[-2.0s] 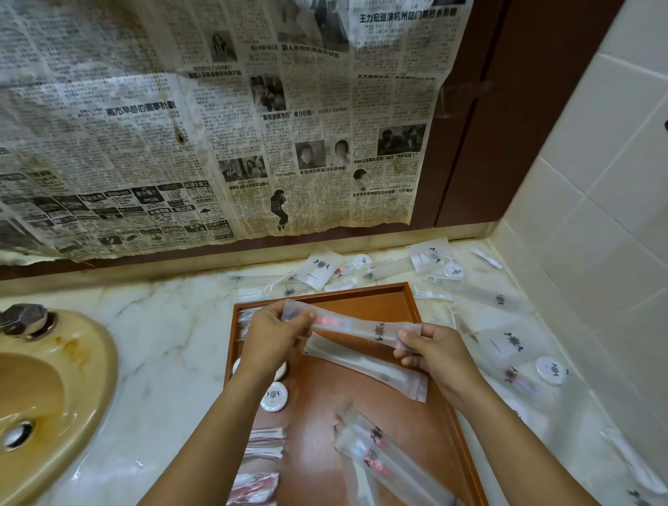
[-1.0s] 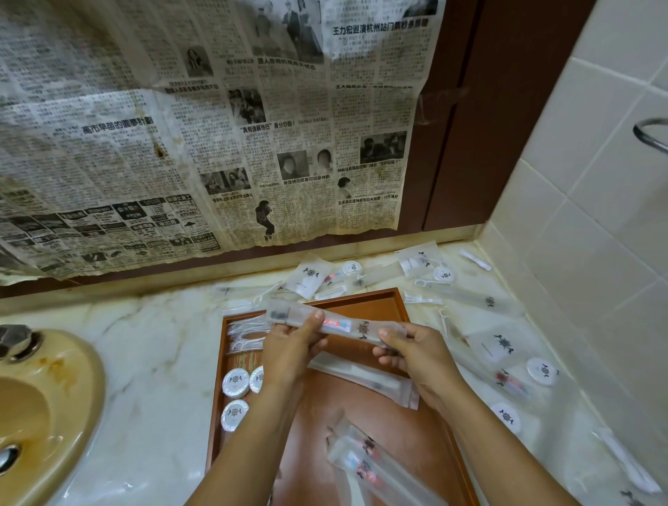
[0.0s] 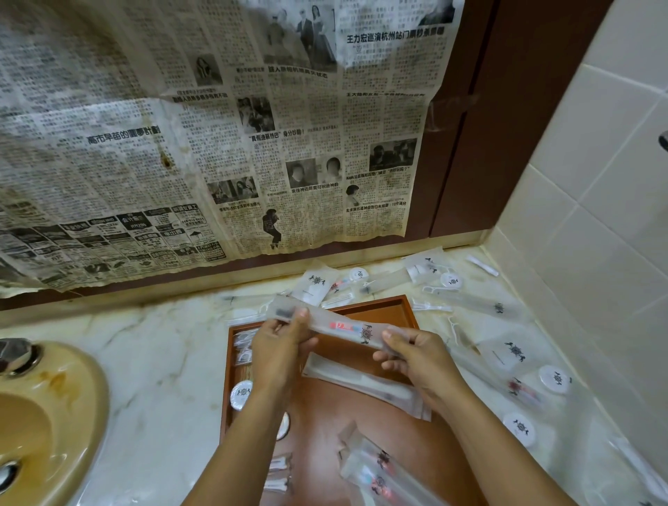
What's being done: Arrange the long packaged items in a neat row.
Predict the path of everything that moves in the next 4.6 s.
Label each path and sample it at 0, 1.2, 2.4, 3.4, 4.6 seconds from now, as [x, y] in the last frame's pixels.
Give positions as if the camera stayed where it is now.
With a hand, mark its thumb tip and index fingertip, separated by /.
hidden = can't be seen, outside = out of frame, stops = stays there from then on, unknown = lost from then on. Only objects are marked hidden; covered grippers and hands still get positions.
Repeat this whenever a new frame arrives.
toothbrush in frosted packet: [340, 326] [341, 330] [349, 327] [350, 326] [356, 324]
left hand: [303, 310]/[304, 313] [300, 323]/[297, 316] [341, 331]/[339, 325] [348, 328]/[348, 321] [343, 328]/[334, 321]
right hand: [383, 335]/[376, 336] [386, 314]/[386, 307] [383, 331]/[387, 320] stops

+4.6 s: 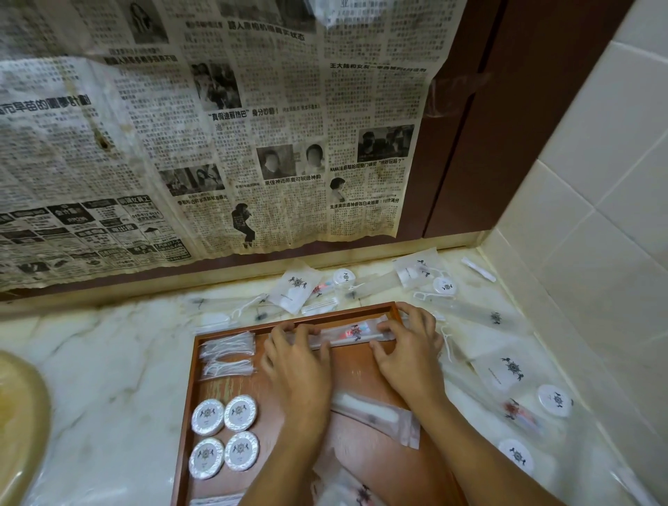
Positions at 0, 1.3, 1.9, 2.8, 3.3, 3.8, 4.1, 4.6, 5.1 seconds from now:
toothbrush in frosted packet: [362, 490] [362, 490] [362, 490] outside [380, 436] [358, 414] [353, 417] [348, 421] [341, 384]
white comb in frosted packet: [360, 409] [360, 409] [344, 421] [364, 486] stops
left hand: [324, 340]/[314, 331] [279, 348]/[286, 332] [292, 419]/[312, 403] [324, 486]/[333, 483] [351, 498]/[349, 483] [280, 418]/[295, 418] [275, 417]/[293, 417] [271, 415]/[285, 419] [262, 383]/[271, 370]
right hand: [373, 345]/[377, 330] [395, 338]/[385, 317] [376, 440]/[366, 425] outside [399, 414]/[392, 425] [427, 409]/[416, 417] [426, 414]/[415, 418] [414, 413]/[408, 419] [399, 366]/[395, 373]

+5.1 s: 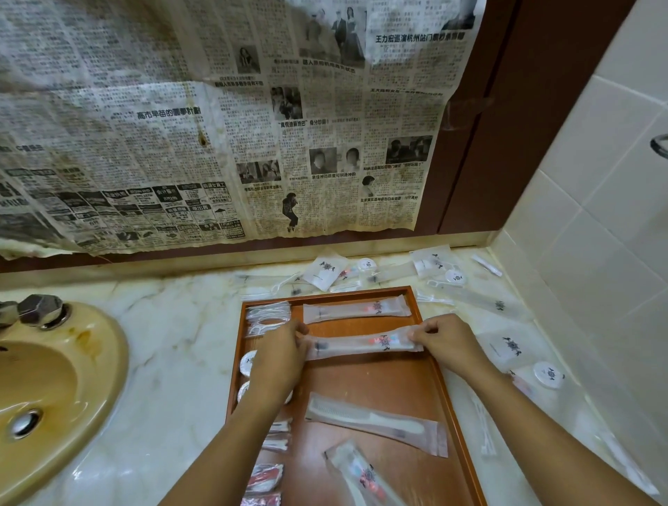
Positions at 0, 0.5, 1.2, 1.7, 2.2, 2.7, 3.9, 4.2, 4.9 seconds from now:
toothbrush in frosted packet: [363, 343] [366, 337] [359, 332] [357, 332] [357, 331] [361, 331] [360, 326] stops
left hand: [299, 337]/[307, 328] [320, 348]/[324, 336] [319, 345]/[321, 335] [318, 357]/[319, 338] [318, 357]/[320, 336] [327, 349]/[329, 320] [335, 337]/[344, 317] [336, 339]/[344, 316] [347, 394]/[356, 385]
right hand: [412, 333]/[409, 338] [414, 327]/[411, 314] [402, 342]/[402, 333] [404, 344]/[400, 336] [403, 343]/[398, 334] [403, 337]/[402, 333] [399, 333]/[397, 326] [400, 332]/[398, 326] [406, 405]/[400, 397]

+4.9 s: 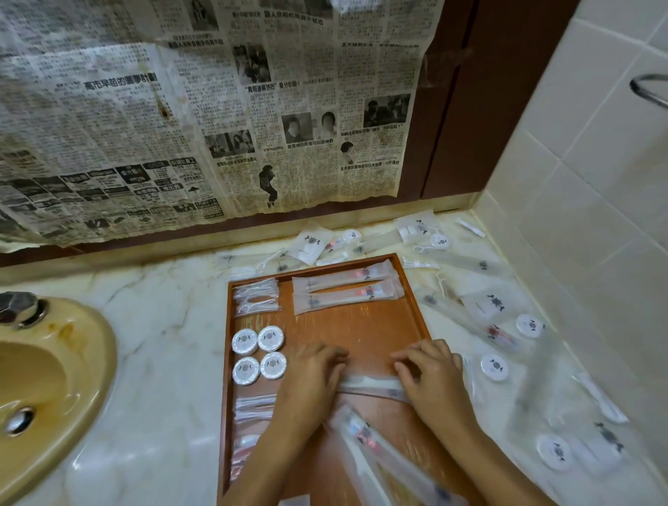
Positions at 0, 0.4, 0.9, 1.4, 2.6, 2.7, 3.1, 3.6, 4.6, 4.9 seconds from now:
toothbrush in frosted packet: [397, 460] [393, 461] [380, 470] [356, 469] [349, 430] [342, 419] [338, 399] [347, 374] [358, 332] [354, 331]
left hand: [341, 364]/[348, 355] [343, 400]/[336, 399] [338, 426]/[344, 413] [358, 465]/[356, 455] [288, 436]/[298, 423] [280, 424]/[291, 410] [271, 395]/[282, 397] [280, 370]/[283, 369] [322, 350]/[317, 317] [315, 336]/[312, 322]
right hand: [398, 369]/[392, 362] [406, 464]/[402, 440] [385, 484]/[394, 496] [348, 477]/[354, 473] [419, 431]/[419, 412] [410, 425]/[415, 398] [396, 398]/[399, 365] [400, 364]/[398, 344] [413, 313]/[406, 304] [409, 332]/[402, 306]

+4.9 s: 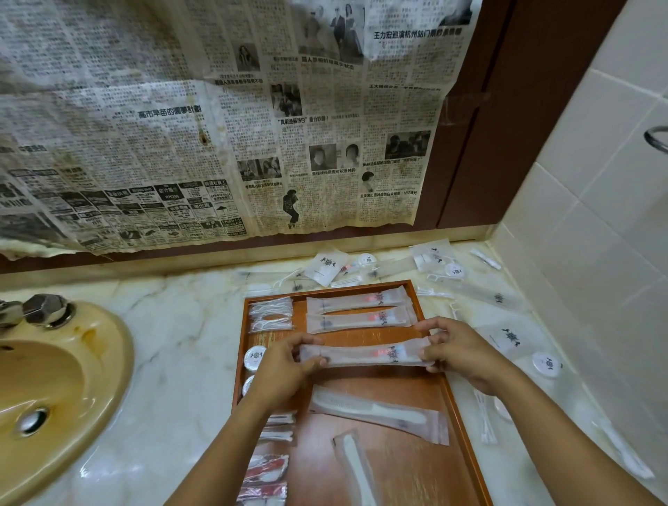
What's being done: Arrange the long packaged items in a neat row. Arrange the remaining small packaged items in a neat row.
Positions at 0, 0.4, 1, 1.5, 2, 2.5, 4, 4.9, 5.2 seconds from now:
toothbrush in frosted packet: [365, 354] [360, 351] [369, 355] [367, 356] [365, 354] [356, 350] [364, 344] stops
left hand: [327, 357]/[324, 343] [316, 350]/[313, 327] [321, 346]/[324, 320] [319, 344]/[322, 318] [318, 341]/[318, 318] [307, 341]/[306, 327] [320, 355]/[321, 353] [316, 355]/[316, 353] [324, 367]/[329, 361]
right hand: [421, 359]/[414, 332] [406, 352]/[404, 334] [381, 352]/[380, 361] [382, 356]/[388, 367] [375, 354]/[375, 361] [409, 362]/[393, 354] [410, 356]/[409, 345] [416, 352]/[410, 342] [422, 348]/[415, 337]

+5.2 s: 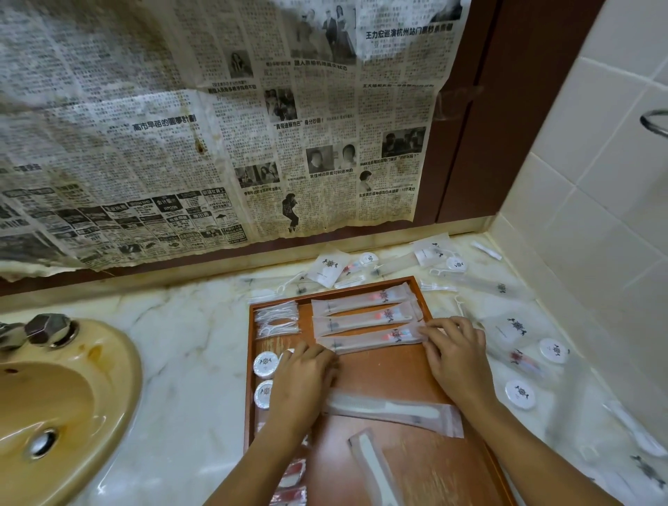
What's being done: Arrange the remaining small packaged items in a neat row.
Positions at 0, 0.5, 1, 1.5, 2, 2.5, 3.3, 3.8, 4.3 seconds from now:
white comb in frosted packet: [392, 411] [386, 412] [394, 408] [404, 414] stops
white comb in frosted packet: [378, 473] outside [391, 476] outside outside outside outside outside outside
left hand: [333, 369]/[338, 363] [373, 464]/[381, 429] [367, 473]/[355, 443] outside outside outside outside outside [353, 423]/[358, 420]
right hand: [429, 343]/[422, 333] [409, 438]/[409, 409] [419, 445]/[424, 422] outside/[449, 480] outside outside outside outside [471, 468]/[464, 444]

